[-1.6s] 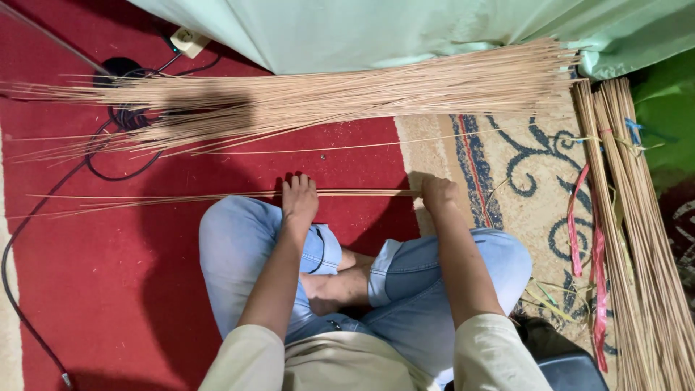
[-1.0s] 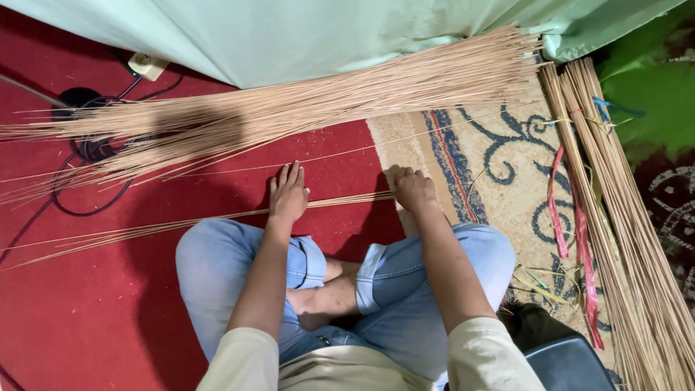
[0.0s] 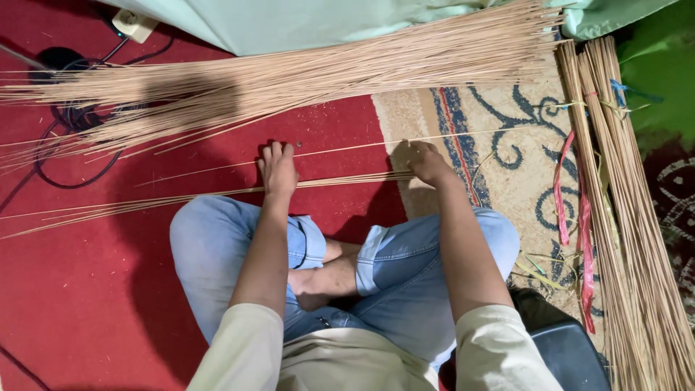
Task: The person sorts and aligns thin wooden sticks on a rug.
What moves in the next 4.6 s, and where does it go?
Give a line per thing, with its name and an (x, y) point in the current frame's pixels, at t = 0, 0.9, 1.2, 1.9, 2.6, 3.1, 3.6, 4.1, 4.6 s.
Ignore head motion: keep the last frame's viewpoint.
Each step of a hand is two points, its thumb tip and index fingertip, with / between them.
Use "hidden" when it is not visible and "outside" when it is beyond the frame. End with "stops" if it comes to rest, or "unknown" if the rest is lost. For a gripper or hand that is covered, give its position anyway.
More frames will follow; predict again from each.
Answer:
single thin wooden stick: (342, 149) (206, 237) (222, 231) (169, 305) (332, 279) (441, 297) (246, 309) (144, 330) (154, 330)
left hand: (295, 173)/(292, 150) (237, 227)/(232, 226) (256, 219)/(249, 216) (277, 250)/(269, 251) (272, 258)/(265, 266) (301, 260)/(293, 266) (269, 265)/(260, 269) (255, 261)/(246, 270) (308, 271)/(293, 278)
right hand: (410, 165)/(412, 144) (350, 217)/(353, 208) (406, 206)/(408, 201) (401, 235)/(406, 231) (413, 244)/(417, 240) (362, 253)/(369, 249) (358, 252)/(364, 250) (400, 242)/(408, 238) (362, 261)/(367, 260)

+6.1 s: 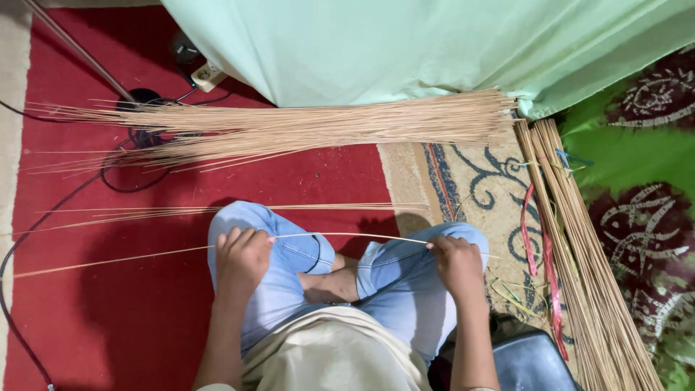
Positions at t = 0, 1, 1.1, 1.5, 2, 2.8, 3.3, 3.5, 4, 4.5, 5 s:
single thin wooden stick: (255, 239) (249, 250) (249, 250) (306, 242) (250, 243) (249, 216) (248, 203) hidden hidden hidden hidden
left hand: (274, 237)/(264, 247) (319, 253)/(309, 255) (331, 253)/(325, 256) (327, 244)/(320, 248) (331, 243)/(323, 246) (320, 211)/(315, 213) (310, 199)/(305, 199) (308, 206)/(307, 205) (316, 212)/(320, 208) (305, 181)/(297, 160) (291, 180)/(290, 169)
right hand: (431, 247)/(429, 244) (399, 248)/(399, 246) (389, 247)/(386, 246) (382, 237)/(379, 238) (381, 237)/(378, 235) (388, 211)/(387, 209) (389, 209)/(396, 194) (385, 218)/(392, 197) (391, 222)/(385, 204) (380, 220)/(382, 195) (382, 220)/(384, 206)

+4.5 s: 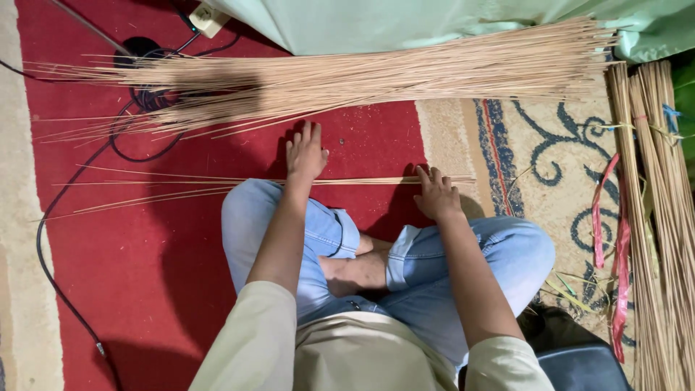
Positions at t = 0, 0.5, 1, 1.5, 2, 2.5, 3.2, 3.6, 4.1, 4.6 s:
single thin wooden stick: hidden (378, 119) (334, 136) (313, 188) (368, 231) (242, 246) (398, 234) (398, 242) (271, 247) (346, 243)
left hand: (328, 152)/(318, 126) (312, 148)/(311, 134) (273, 144)/(276, 142) (276, 198)/(274, 198) (333, 232)/(323, 233) (343, 249)/(330, 253) (290, 240)/(278, 248) (286, 241)/(274, 250) (299, 245)/(290, 258) (316, 247)/(296, 257)
right hand: (414, 198)/(418, 169) (416, 197)/(420, 179) (414, 167)/(421, 135) (400, 190)/(409, 162) (393, 233)/(396, 231) (393, 251)/(398, 250) (458, 245)/(458, 241) (462, 250)/(464, 248) (454, 255)/(457, 255) (448, 253)/(448, 250)

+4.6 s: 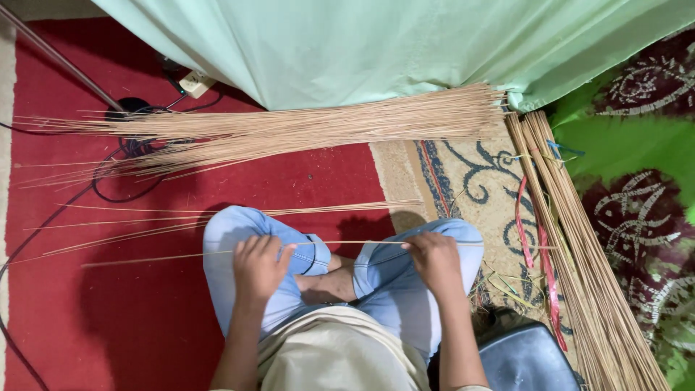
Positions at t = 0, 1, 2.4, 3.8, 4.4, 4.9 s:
single thin wooden stick: (320, 242) (374, 246) (318, 242) (244, 213) hidden hidden
left hand: (295, 245)/(277, 255) (315, 250)/(298, 258) (300, 245)/(285, 253) (301, 204)/(297, 207) (310, 216)/(309, 206) (313, 213)/(316, 215)
right hand: (404, 246)/(404, 244) (385, 248)/(386, 247) (396, 245)/(397, 244) (391, 202)/(386, 188) (392, 211)/(387, 201) (394, 209)/(394, 211)

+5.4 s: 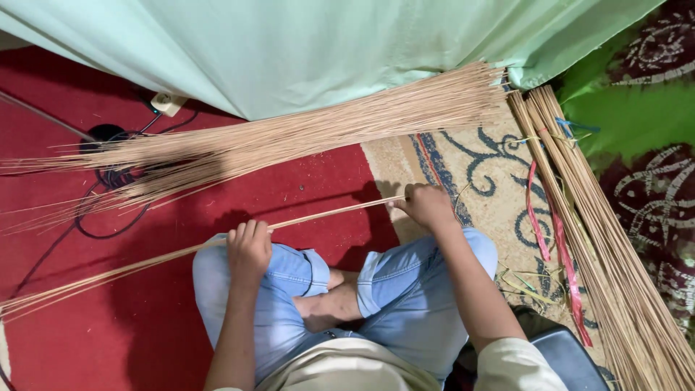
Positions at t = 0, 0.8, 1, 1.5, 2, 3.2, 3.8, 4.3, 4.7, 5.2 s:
left hand: (269, 229)/(265, 234) (290, 235)/(281, 235) (289, 234)/(281, 235) (290, 234)/(282, 231) (290, 234)/(284, 231) (289, 232)/(280, 234) stops
right hand: (390, 203)/(411, 203) (429, 191)/(429, 170) (437, 188)/(429, 169) (438, 200)/(431, 168) (440, 210)/(434, 168) (443, 199)/(438, 166) (433, 197)/(436, 168) (435, 203)/(439, 167) (432, 205)/(436, 167) (426, 190)/(416, 176)

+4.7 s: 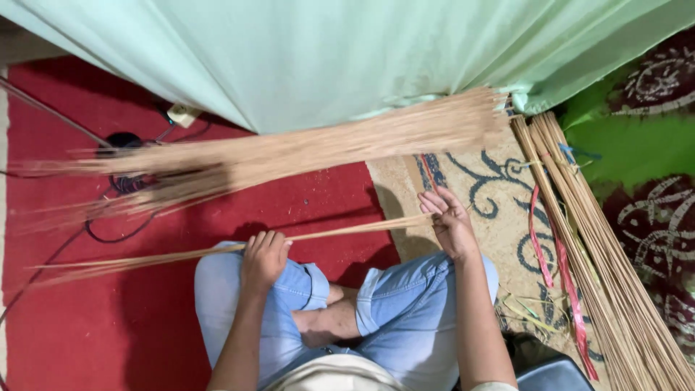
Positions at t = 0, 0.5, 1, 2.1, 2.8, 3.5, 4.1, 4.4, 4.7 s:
left hand: (291, 242)/(281, 245) (288, 243)/(282, 249) (290, 246)/(282, 237) (286, 241)/(279, 240) (291, 245)/(287, 248) (293, 239)/(285, 241) (305, 235)/(301, 237) stops
right hand: (433, 224)/(438, 187) (428, 209)/(418, 196) (405, 218)/(409, 232) (384, 231)/(402, 236) (434, 200)/(408, 210) (395, 229)/(407, 223) (396, 235)/(401, 234) (404, 232)/(410, 230) (409, 233)/(414, 229)

